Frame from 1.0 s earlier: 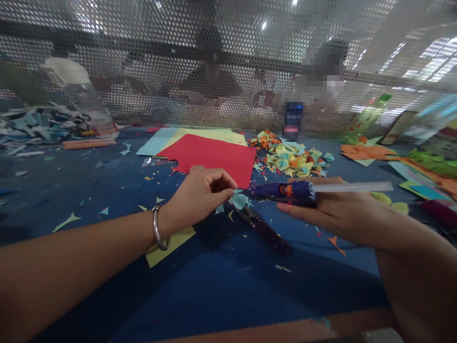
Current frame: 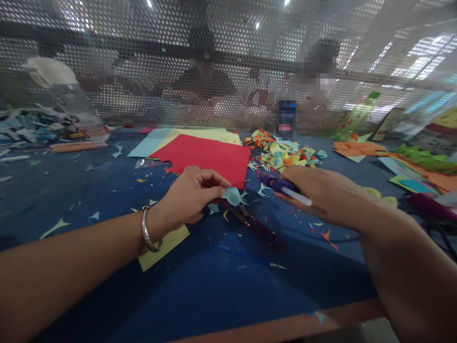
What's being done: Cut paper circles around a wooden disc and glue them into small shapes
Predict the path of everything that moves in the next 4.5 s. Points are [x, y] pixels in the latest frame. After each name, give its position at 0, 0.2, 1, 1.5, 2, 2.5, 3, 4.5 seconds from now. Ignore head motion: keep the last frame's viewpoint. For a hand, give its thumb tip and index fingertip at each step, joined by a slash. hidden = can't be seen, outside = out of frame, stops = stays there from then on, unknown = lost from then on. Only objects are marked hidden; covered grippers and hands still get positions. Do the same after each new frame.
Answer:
blue hot glue gun: [282, 198] [281, 200] [274, 211] stops
small light blue paper circle: [232, 195] [232, 194] [243, 194] [242, 197] [242, 197] [241, 194] [244, 192] [248, 186]
left hand: [230, 190]/[229, 190] [228, 190]/[229, 190] [240, 195]/[237, 194] [245, 198]/[237, 195] [245, 203]/[233, 202] [244, 200]/[236, 206] [243, 200]/[229, 212] [235, 240]/[218, 250]

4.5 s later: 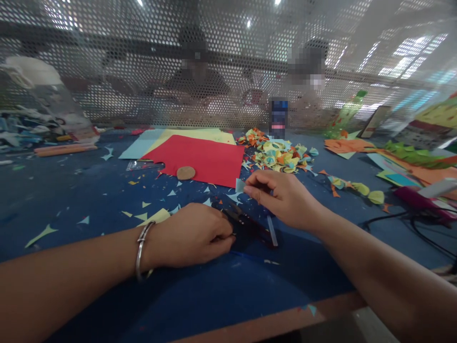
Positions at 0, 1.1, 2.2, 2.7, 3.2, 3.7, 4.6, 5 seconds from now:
small light blue paper circle: [240, 186] [238, 188] [237, 189] [234, 194] [234, 196] [230, 196] [211, 208] [211, 208]
left hand: [229, 239]/[212, 251] [228, 241]/[208, 251] [237, 193]/[227, 186] [235, 191]/[221, 187] [237, 192]/[222, 187] [231, 188]/[221, 187] [230, 187]/[222, 189] [227, 185]/[221, 189]
right hand: [245, 189]/[251, 197] [244, 190]/[248, 198] [245, 194]/[247, 200] [238, 201]/[240, 204] [234, 207]/[239, 206] [232, 205]/[236, 203] [256, 204]/[259, 206] [270, 204]/[277, 201]

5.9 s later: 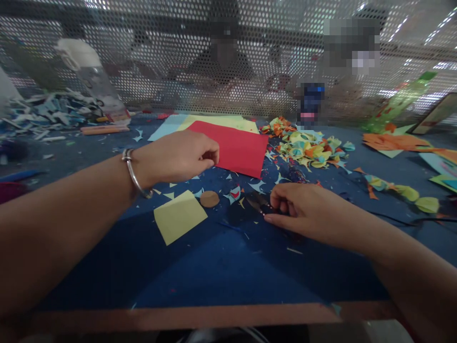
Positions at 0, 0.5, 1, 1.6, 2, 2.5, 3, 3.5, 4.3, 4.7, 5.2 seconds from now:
dark thread snips: [267, 208] [278, 189] [292, 179] [293, 176] [286, 172] [285, 173] [286, 173] [286, 173] [284, 177] stops
small yellow paper sheet: [180, 216] [179, 219] [222, 203] [249, 203] [239, 180] [240, 178] [241, 179] [242, 181] [243, 186] [243, 188] [245, 193]
left hand: [212, 163]/[213, 166] [186, 205]/[187, 194] [233, 187]/[225, 186] [269, 201]/[263, 195] [254, 175]/[249, 173] [257, 175]/[252, 174] [259, 177]/[253, 175] [260, 176]/[256, 175] [260, 180]/[256, 179] [262, 183]/[257, 182] [264, 186]/[259, 187]
right hand: [269, 216]/[280, 214] [278, 198]/[289, 200] [269, 183]/[270, 171] [266, 185]/[270, 183] [273, 175]/[275, 182] [270, 181]/[277, 188] [270, 181]/[276, 189] [271, 181]/[279, 192] [270, 182]/[279, 194] [268, 182]/[276, 194] [267, 185]/[276, 197]

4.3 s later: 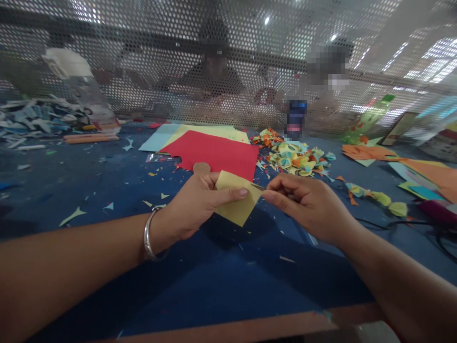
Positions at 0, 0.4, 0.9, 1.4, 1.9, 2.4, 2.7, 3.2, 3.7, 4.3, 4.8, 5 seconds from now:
small yellow paper sheet: [238, 198] [237, 200] [239, 205] [241, 207] [241, 210] [243, 212] [243, 213] [242, 215] [245, 213] [246, 217] stops
left hand: [253, 192]/[249, 191] [256, 195]/[250, 194] [257, 198]/[252, 198] [258, 200]/[255, 200] [262, 204]/[259, 205] [261, 206]/[258, 206] [262, 207]/[258, 207] [261, 209]/[257, 209] [258, 200]/[261, 200] [260, 206]/[262, 204] stops
right hand: [262, 194]/[271, 204] [261, 194]/[269, 204] [260, 197]/[268, 207] [257, 199]/[269, 207] [259, 199]/[269, 208] [258, 200]/[268, 209] [258, 202]/[267, 210] [256, 203]/[267, 212] [259, 200]/[267, 209] [258, 201]/[267, 211] stops

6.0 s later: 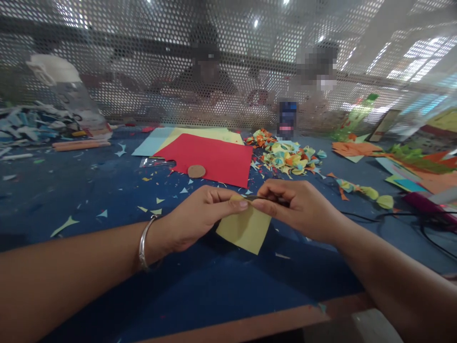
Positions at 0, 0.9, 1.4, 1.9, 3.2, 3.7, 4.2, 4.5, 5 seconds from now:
dark thread snips: [266, 199] [266, 197] [266, 199] [266, 199] [272, 198] [261, 207] [255, 213] [254, 226] [254, 226]
small yellow paper sheet: [244, 226] [249, 225] [249, 227] [248, 234] [218, 257] [171, 298] stops
thin yellow paper strip: hidden hidden hidden hidden hidden [257, 206] [240, 193] [242, 175] [244, 192]
left hand: [254, 204]/[253, 214] [256, 202]/[258, 217] [254, 203]/[257, 219] [258, 204]/[251, 220] [247, 239]/[225, 252] [249, 202]/[243, 201] [243, 195]/[234, 193] [237, 180]/[228, 176] [248, 197]/[240, 197]
right hand: [253, 204]/[261, 210] [253, 202]/[261, 209] [253, 204]/[262, 212] [253, 205]/[261, 212] [251, 202]/[261, 211] [246, 213]/[256, 218] [243, 224]/[258, 220] [249, 234]/[258, 220] [257, 202]/[248, 202]

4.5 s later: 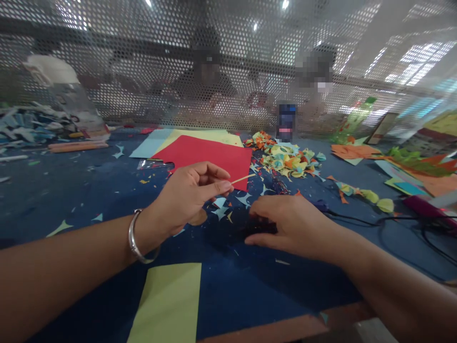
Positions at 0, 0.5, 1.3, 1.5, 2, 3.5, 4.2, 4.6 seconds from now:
thin yellow paper strip: [241, 179] [244, 197] [244, 219] [244, 217] [244, 202] [241, 210] [246, 215] [246, 214]
left hand: [236, 184]/[227, 180] [247, 202]/[239, 202] [249, 205]/[253, 216] [249, 204]/[251, 217] [250, 200]/[244, 209] [254, 217]/[234, 194] [253, 224]/[239, 194] [252, 222]/[238, 193]
right hand: [248, 240]/[258, 225] [256, 207]/[247, 207] [254, 220]/[246, 224] [252, 221]/[245, 223] [253, 206]/[249, 206] [240, 216]/[246, 209] [240, 214]/[250, 206] [241, 214]/[251, 204]

